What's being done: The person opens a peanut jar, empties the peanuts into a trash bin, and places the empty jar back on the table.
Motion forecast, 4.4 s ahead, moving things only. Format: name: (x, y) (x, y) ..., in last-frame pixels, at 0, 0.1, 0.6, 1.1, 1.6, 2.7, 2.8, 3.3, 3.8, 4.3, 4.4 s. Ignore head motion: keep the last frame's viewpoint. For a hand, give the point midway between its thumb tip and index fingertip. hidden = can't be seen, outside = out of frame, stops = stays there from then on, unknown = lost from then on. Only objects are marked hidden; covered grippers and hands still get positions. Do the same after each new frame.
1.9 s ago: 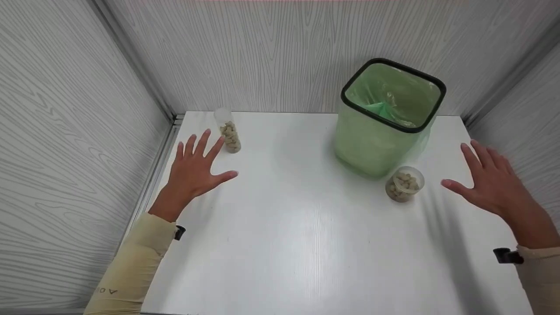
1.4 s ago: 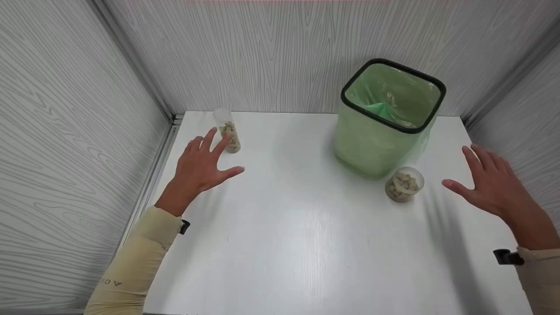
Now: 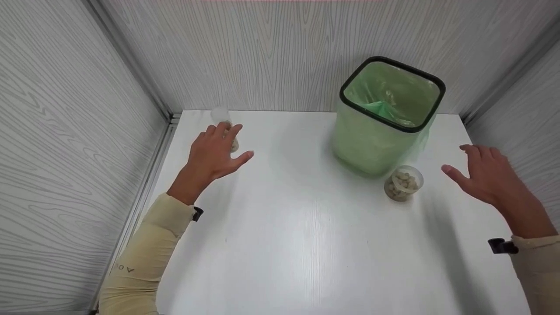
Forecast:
left hand: (242, 136) (243, 134) (255, 130) (265, 132) (284, 127) (321, 113) (323, 112) (332, 104) (339, 95) (337, 86) (338, 84)
right hand: (450, 154) (448, 154) (449, 153) (448, 151) (447, 145) (442, 125) (441, 124) (441, 116) (436, 110) (436, 106) (435, 105)

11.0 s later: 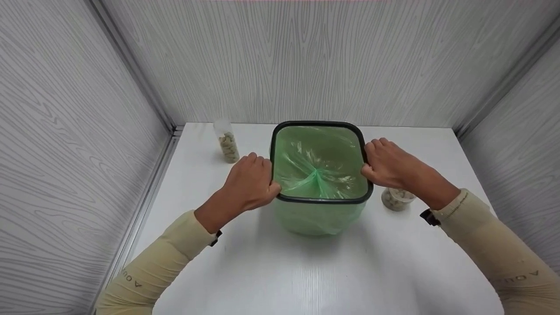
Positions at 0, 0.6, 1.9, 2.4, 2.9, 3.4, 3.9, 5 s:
right hand: (367, 159) (368, 159) (373, 151) (383, 159) (392, 167) (398, 175) (403, 182) (398, 185)

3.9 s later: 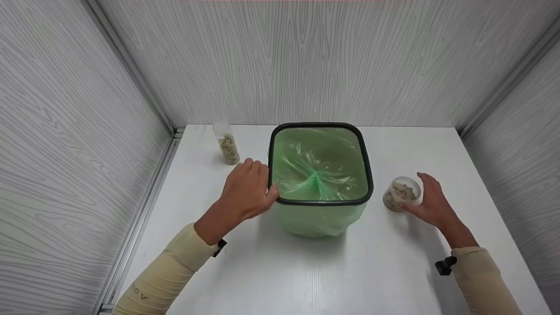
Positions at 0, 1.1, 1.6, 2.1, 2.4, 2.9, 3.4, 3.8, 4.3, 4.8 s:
wide clear peanut jar: (401, 195) (399, 194) (401, 194) (400, 195) (398, 195) (402, 190) (404, 186) (406, 183) (408, 178) (411, 174)
clear round jar lid: (405, 189) (404, 189) (405, 189) (404, 189) (403, 189) (405, 183) (406, 179) (407, 175) (410, 169) (412, 164)
right hand: (404, 184) (400, 186) (399, 189) (398, 189) (397, 188) (399, 182) (401, 178) (402, 174) (403, 168) (406, 165)

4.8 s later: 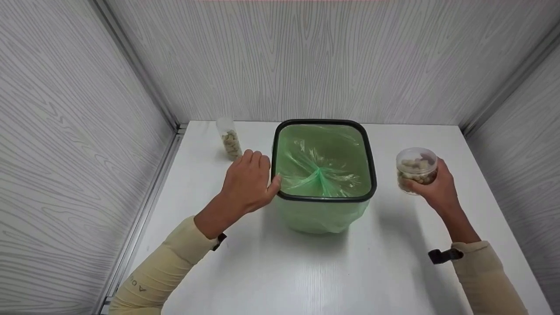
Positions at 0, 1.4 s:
wide clear peanut jar: (416, 171) (413, 159)
clear round jar lid: (417, 162) (412, 151)
left hand: (266, 169) (289, 146)
right hand: (409, 163) (404, 153)

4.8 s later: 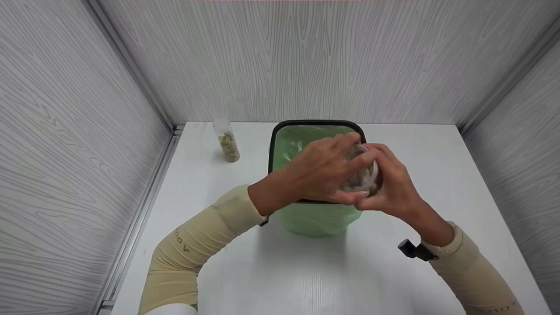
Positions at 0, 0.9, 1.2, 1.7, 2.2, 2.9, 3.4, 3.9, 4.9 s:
left hand: (367, 168) (366, 157) (365, 163) (360, 178) (362, 176) (361, 183) (361, 180) stops

